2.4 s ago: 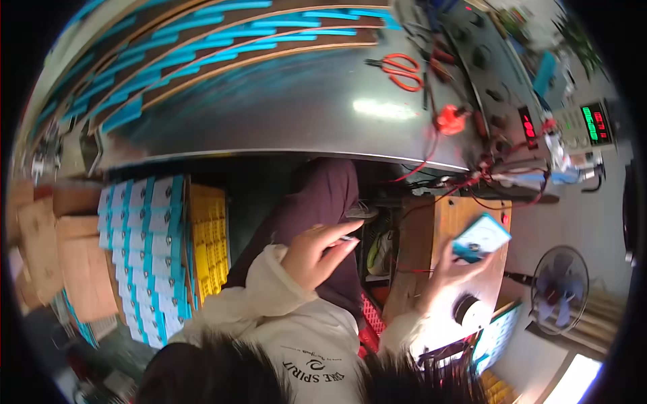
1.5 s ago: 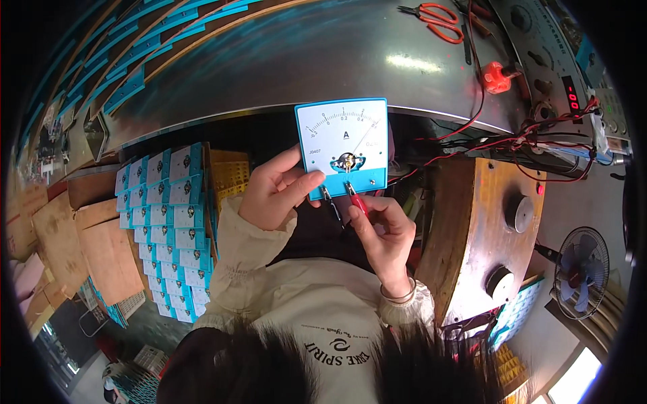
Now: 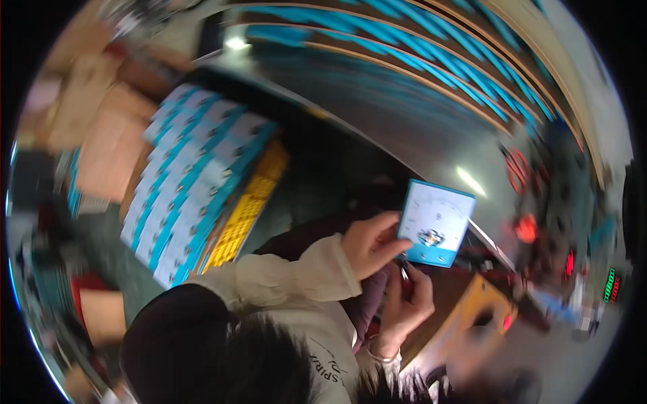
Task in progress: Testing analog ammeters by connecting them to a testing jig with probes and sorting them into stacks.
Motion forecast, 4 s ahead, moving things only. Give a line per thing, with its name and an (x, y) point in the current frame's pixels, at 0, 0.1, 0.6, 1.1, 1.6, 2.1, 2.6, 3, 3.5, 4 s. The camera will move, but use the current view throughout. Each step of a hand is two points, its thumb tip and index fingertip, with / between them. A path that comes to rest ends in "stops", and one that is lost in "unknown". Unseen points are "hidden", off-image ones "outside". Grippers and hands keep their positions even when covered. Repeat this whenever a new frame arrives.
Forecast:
blue and white analog ammeter: (436, 223) (347, 142) (137, 174) hidden hidden hidden hidden hidden hidden hidden
blue and white analog ammeter: hidden hidden hidden hidden hidden hidden (449, 203) (449, 215) (448, 216) (464, 238)
red alligator clip lead: (407, 281) (395, 276) (402, 266) (408, 257) (414, 248) (435, 280) (420, 266) (416, 270) (440, 272) (450, 283)
black alligator clip lead: (403, 273) (389, 266) (396, 256) (403, 246) (410, 236) (433, 271) (420, 249) (416, 252) (417, 257) (436, 268)
left hand: (406, 241)/(409, 220) (325, 175)/(324, 158) (140, 178)/(140, 178) (143, 153)/(137, 135) unknown
right hand: (395, 270)/(407, 267) (383, 266)/(390, 264) (427, 291)/(431, 289) (427, 272)/(434, 272) (406, 241)/(416, 239) (429, 276)/(438, 275) (412, 258)/(426, 257) (412, 256)/(422, 260) (433, 270)/(443, 276) (429, 271)/(487, 272)

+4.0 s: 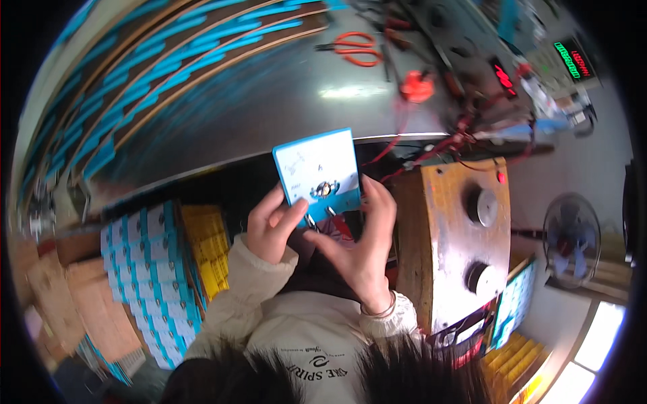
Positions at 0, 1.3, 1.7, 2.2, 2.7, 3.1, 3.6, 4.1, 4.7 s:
blue and white analog ammeter: (318, 176) hidden (501, 281) (466, 253) (389, 199) (214, 180) (242, 183) (273, 171) (228, 176)
red alligator clip lead: (341, 226) hidden hidden hidden hidden (238, 216) (266, 228) (298, 217) (263, 239)
black alligator clip lead: (314, 226) hidden hidden hidden hidden (222, 233) (239, 236) (271, 225) (253, 234)
left hand: (303, 205)/(301, 176) (357, 229)/(361, 207) (355, 228)/(358, 203) (358, 228)/(360, 203) (333, 232)/(334, 196) (206, 218)/(192, 182) (221, 213)/(214, 178) (254, 202)/(241, 166) (205, 222)/(193, 202)

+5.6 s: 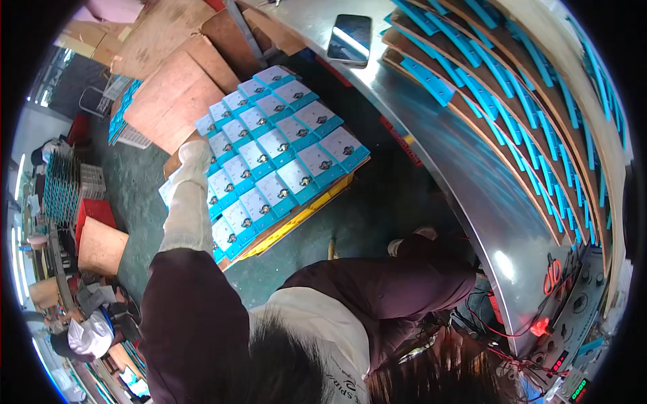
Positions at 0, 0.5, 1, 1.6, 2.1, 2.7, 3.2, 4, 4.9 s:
blue and white analog ammeter: hidden (572, 55) hidden (495, 295) (484, 307) (488, 317) (478, 355) outside outside
red alligator clip lead: (459, 343) (458, 339) (442, 352) (467, 356) (467, 352) (470, 357) (463, 388) hidden hidden
black alligator clip lead: (460, 334) (459, 330) (443, 344) (471, 343) (461, 337) (471, 355) hidden hidden hidden
left hand: (210, 135)/(206, 140) (269, 2)/outside unknown
right hand: (444, 330)/(450, 330) (454, 335)/(462, 337) (439, 349)/(447, 350) (463, 344)/(473, 348) (460, 347)/(476, 351) (467, 354)/(472, 361) (458, 373)/(492, 387) outside outside

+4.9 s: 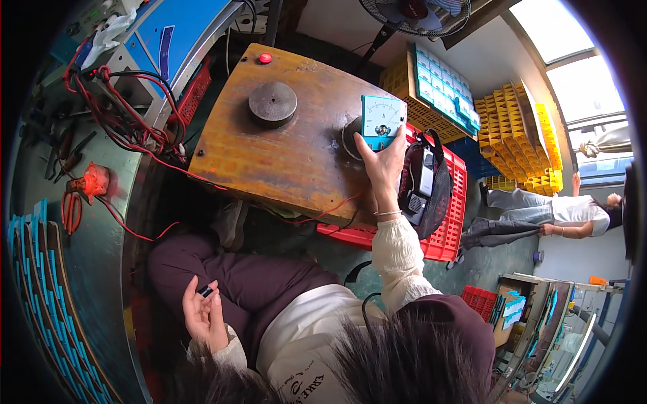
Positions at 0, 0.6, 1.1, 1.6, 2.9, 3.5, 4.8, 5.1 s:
blue and white analog ammeter: (383, 122) (274, 73) (210, 145) (136, 365) (144, 324) (139, 349) outside hidden
red alligator clip lead: hidden hidden hidden (166, 365) (177, 328) (175, 347) hidden hidden
black alligator clip lead: hidden hidden hidden (169, 380) (179, 345) (176, 370) hidden hidden
left hand: (215, 299)/(194, 278) (195, 317)/(175, 299) (171, 355)/(154, 344) (154, 381)/(136, 370) (157, 344)/(140, 331) (153, 370)/(134, 356) outside outside
right hand: (358, 137)/(405, 123) (257, 99)/(302, 66) (200, 176)/(222, 134) (174, 370)/(163, 357) (183, 333)/(174, 325) (181, 349)/(174, 345) (174, 375)/(167, 370) (186, 347)/(177, 341)

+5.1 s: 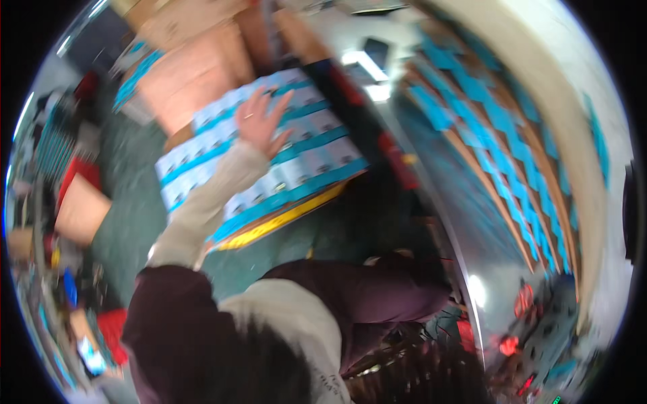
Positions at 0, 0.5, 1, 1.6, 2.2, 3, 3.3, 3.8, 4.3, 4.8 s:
blue and white analog ammeter: hidden hidden (614, 182) (622, 192) (600, 164) (478, 282) (472, 313) (468, 314) (470, 320) outside
blue and white analog ammeter: hidden hidden (615, 193) (626, 205) (610, 188) hidden hidden hidden hidden hidden
blue and white analog ammeter: hidden hidden (619, 212) hidden (605, 230) hidden hidden hidden hidden hidden
red alligator clip lead: hidden (445, 401) (445, 394) (441, 393) (438, 395) (439, 353) (430, 349) (442, 357) (446, 347) hidden
right hand: (430, 328)/(437, 324) (451, 396)/(448, 396) (448, 391)/(449, 392) (443, 390)/(445, 393) (441, 388)/(445, 392) (436, 338)/(445, 343) (426, 336)/(435, 340) (436, 354)/(443, 359) (438, 345)/(458, 352) outside

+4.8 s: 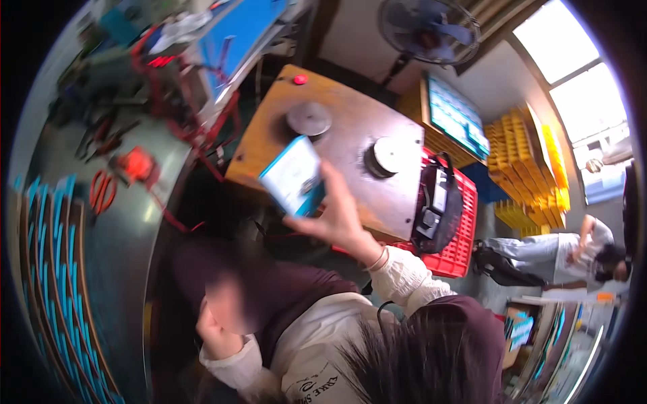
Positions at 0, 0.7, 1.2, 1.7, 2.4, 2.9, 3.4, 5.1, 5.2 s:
blue and white analog ammeter: (295, 178) (412, 145) (412, 143) (419, 142) (254, 206) (158, 342) (160, 338) (157, 349) (157, 345)
left hand: (232, 299)/(228, 287) (259, 279)/(257, 275) (234, 287)/(227, 273) (249, 280)/(242, 262) (213, 309)/(193, 293) (174, 362)/(155, 348) (175, 361)/(158, 345) (171, 369)/(154, 353) (171, 366)/(154, 351)
right hand: (296, 219)/(326, 164) (395, 153)/(432, 146) (395, 153)/(432, 144) (399, 156)/(437, 143) (251, 250)/(275, 185) (198, 347)/(194, 338) (205, 344)/(200, 336) (200, 350)/(191, 342) (200, 348)/(191, 340)

